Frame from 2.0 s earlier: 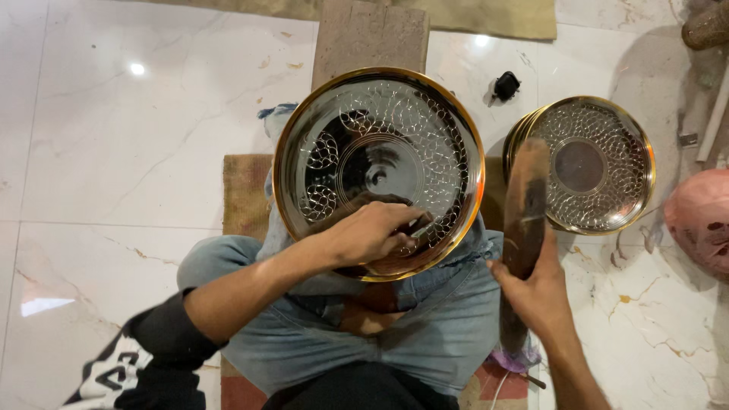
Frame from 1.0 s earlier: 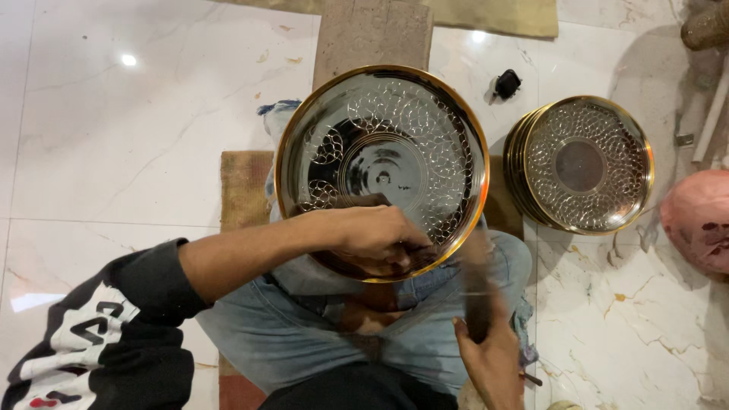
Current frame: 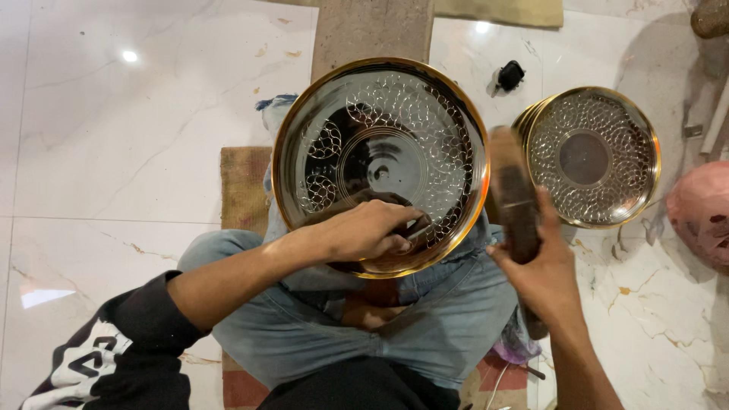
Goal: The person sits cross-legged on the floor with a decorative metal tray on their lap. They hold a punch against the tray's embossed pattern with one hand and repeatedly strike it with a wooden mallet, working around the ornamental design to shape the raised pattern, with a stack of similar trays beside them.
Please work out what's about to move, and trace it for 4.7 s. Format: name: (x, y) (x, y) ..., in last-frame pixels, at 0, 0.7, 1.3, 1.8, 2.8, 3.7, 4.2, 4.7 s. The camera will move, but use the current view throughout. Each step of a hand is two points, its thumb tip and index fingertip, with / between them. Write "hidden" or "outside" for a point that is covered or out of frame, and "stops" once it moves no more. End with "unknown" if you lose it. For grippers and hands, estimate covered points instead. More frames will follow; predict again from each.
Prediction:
wooden mallet stick: (521, 231) (485, 337) (479, 345) (480, 332) (454, 178) (479, 211) (519, 238) (474, 236)
small metal punch: (415, 225) (427, 260) (418, 273) (411, 263) (355, 209) (319, 205) (287, 195) (354, 200)
left hand: (404, 247)/(425, 220) (406, 275)/(439, 263) (393, 279)/(426, 278) (389, 275)/(419, 267) (360, 226)/(357, 201) (335, 209)/(322, 191) (302, 196)/(291, 181) (368, 213)/(356, 180)
right hand: (492, 254)/(546, 192) (457, 329)/(485, 315) (455, 334)/(495, 311) (453, 329)/(490, 307) (441, 211)/(446, 125) (451, 217)/(501, 170) (482, 243)/(539, 216) (447, 257)/(486, 207)

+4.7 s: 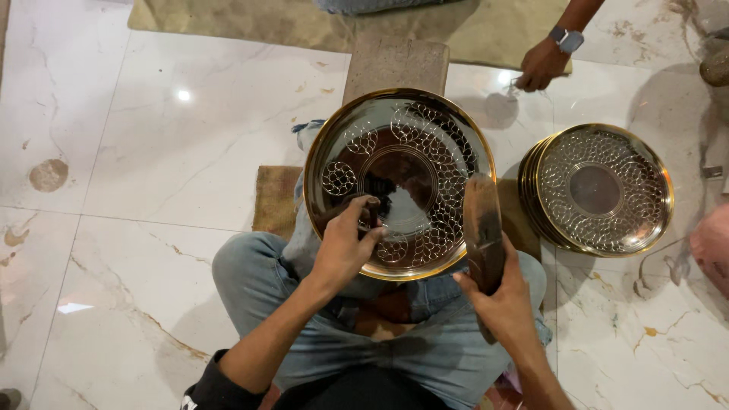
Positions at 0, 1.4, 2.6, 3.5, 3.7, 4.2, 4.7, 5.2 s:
wooden mallet stick: (485, 257) (495, 312) (488, 200) (489, 275) (486, 303) (491, 312) (490, 260) (450, 194)
small metal punch: (372, 216) (415, 252) (358, 224) (406, 237) (412, 245) (400, 227) (401, 230) (365, 224)
left hand: (385, 229)/(375, 199) (394, 262)/(423, 255) (364, 236)/(356, 219) (395, 256)/(410, 236) (396, 261)/(415, 245) (393, 249)/(410, 218) (393, 250)/(410, 224) (368, 235)/(366, 209)
right hand: (459, 277)/(497, 230) (463, 313)/(512, 286) (466, 208)/(424, 177) (475, 287)/(485, 229) (468, 315)/(491, 270) (466, 319)/(504, 278) (469, 278)/(496, 219) (447, 212)/(424, 152)

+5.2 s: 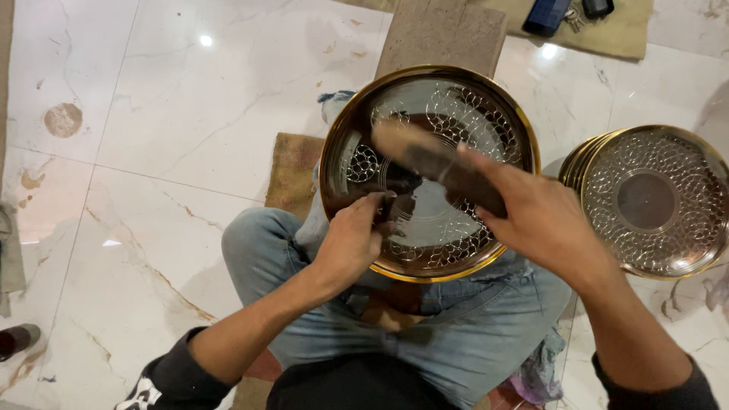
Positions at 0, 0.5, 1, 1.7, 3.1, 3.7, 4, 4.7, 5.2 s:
wooden mallet stick: (484, 191) (490, 166) (509, 285) (519, 271) (480, 193) (471, 147) (534, 210) (530, 308) (520, 309)
small metal punch: (384, 210) (375, 212) (419, 233) (406, 218) (363, 224) (374, 219) (381, 221) (436, 247) (415, 217)
left hand: (386, 222)/(388, 194) (384, 227)/(379, 200) (406, 253)/(422, 232) (403, 238)/(406, 218) (384, 231)/(364, 226) (390, 227)/(379, 207) (393, 227)/(386, 211) (420, 262)/(438, 248) (413, 240)/(424, 204)
right hand: (477, 210)/(462, 140) (473, 198)/(496, 113) (487, 296)/(501, 240) (496, 284)/(495, 216) (469, 206)/(409, 150) (457, 189)/(479, 91) (505, 207)/(447, 164) (493, 310)/(538, 282) (489, 315)/(547, 271)

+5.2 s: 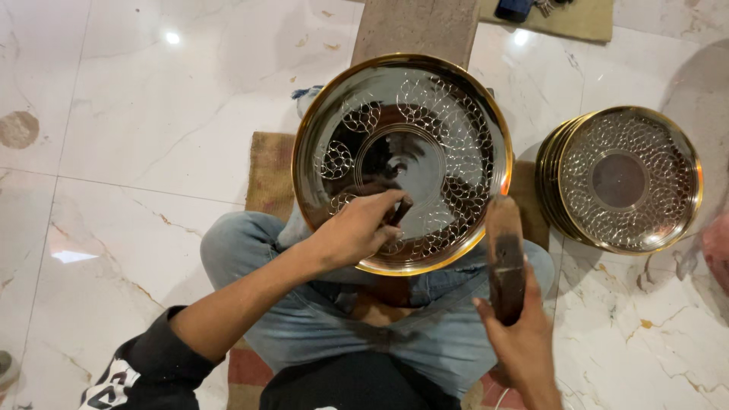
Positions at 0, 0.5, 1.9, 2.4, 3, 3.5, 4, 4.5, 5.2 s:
wooden mallet stick: (507, 294) (502, 216) (505, 195) (517, 265) (491, 301) (487, 224) (492, 187) (501, 239) (498, 275)
small metal punch: (400, 211) (392, 211) (364, 213) (417, 231) (390, 214) (383, 209) (364, 209) (383, 214) (377, 209)
left hand: (399, 233)/(408, 197) (394, 229)/(397, 202) (379, 226)/(370, 202) (408, 252)/(422, 230) (388, 236)/(402, 199) (380, 232)/(383, 208) (373, 226)/(367, 197) (385, 234)/(389, 210) (385, 229)/(384, 194)
right hand: (478, 302)/(530, 255) (486, 236)/(501, 170) (485, 213)/(427, 147) (483, 274)/(533, 226) (464, 312)/(508, 266) (475, 244)/(488, 177) (476, 206)/(456, 136) (482, 254)/(472, 186) (474, 286)/(504, 229)

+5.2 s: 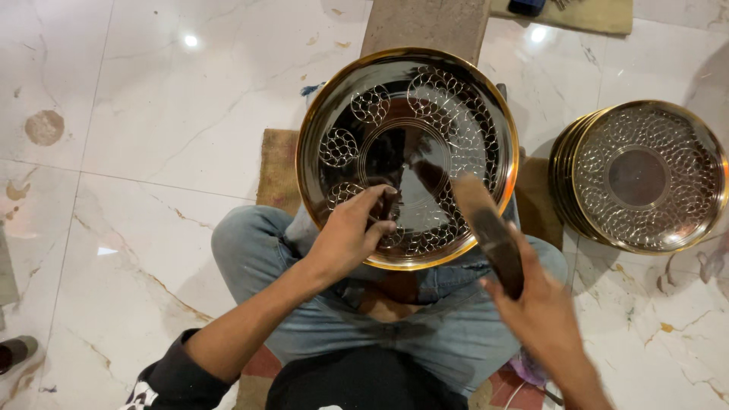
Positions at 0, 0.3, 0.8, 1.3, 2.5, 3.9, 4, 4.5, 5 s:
wooden mallet stick: (508, 273) (501, 204) (518, 184) (430, 150) (512, 307) (427, 148) (411, 148) (528, 186) (515, 296)
small metal punch: (385, 205) (382, 204) (344, 219) (346, 225) (390, 192) (351, 225) (348, 226) (372, 212) (425, 237)
left hand: (392, 225)/(392, 190) (389, 222)/(387, 188) (364, 221)/(350, 218) (368, 224)/(352, 218) (403, 213)/(400, 187) (371, 224)/(358, 220) (371, 224)/(358, 225) (382, 219)/(377, 205) (415, 252)/(432, 238)
right hand: (483, 284)/(515, 226) (493, 223)/(481, 159) (472, 192)/(408, 154) (419, 179)/(389, 89) (481, 305)/(529, 266) (416, 174)/(386, 87) (426, 177)/(376, 111) (486, 191)/(435, 137) (496, 295)/(535, 246)

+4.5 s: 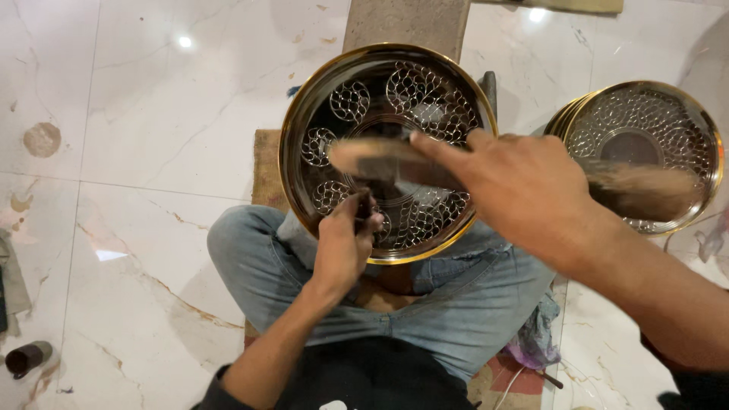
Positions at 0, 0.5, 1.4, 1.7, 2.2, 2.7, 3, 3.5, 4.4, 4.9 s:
wooden mallet stick: (513, 177) (509, 284) (496, 234) (468, 174) (426, 181) (399, 156) (417, 177) (512, 188) (489, 267) (514, 199)
small metal punch: (364, 207) (418, 230) (371, 201) (369, 202) (334, 226) (334, 227) (336, 223) (369, 205) (369, 162) (366, 203)
left hand: (374, 214)/(369, 200) (409, 245)/(425, 230) (378, 219)/(375, 189) (375, 219)/(372, 188) (355, 226)/(342, 227) (355, 223)/(344, 223) (358, 222)/(348, 221) (377, 218)/(376, 208) (364, 181)/(362, 154) (390, 214)/(377, 190)
right hand: (472, 183)/(419, 132) (490, 284)/(527, 234) (481, 246)/(488, 184) (467, 203)/(452, 132) (417, 196)/(348, 152) (400, 178)/(356, 105) (415, 180)/(347, 143) (476, 198)/(438, 142) (454, 276)/(503, 237) (483, 212)/(536, 162)

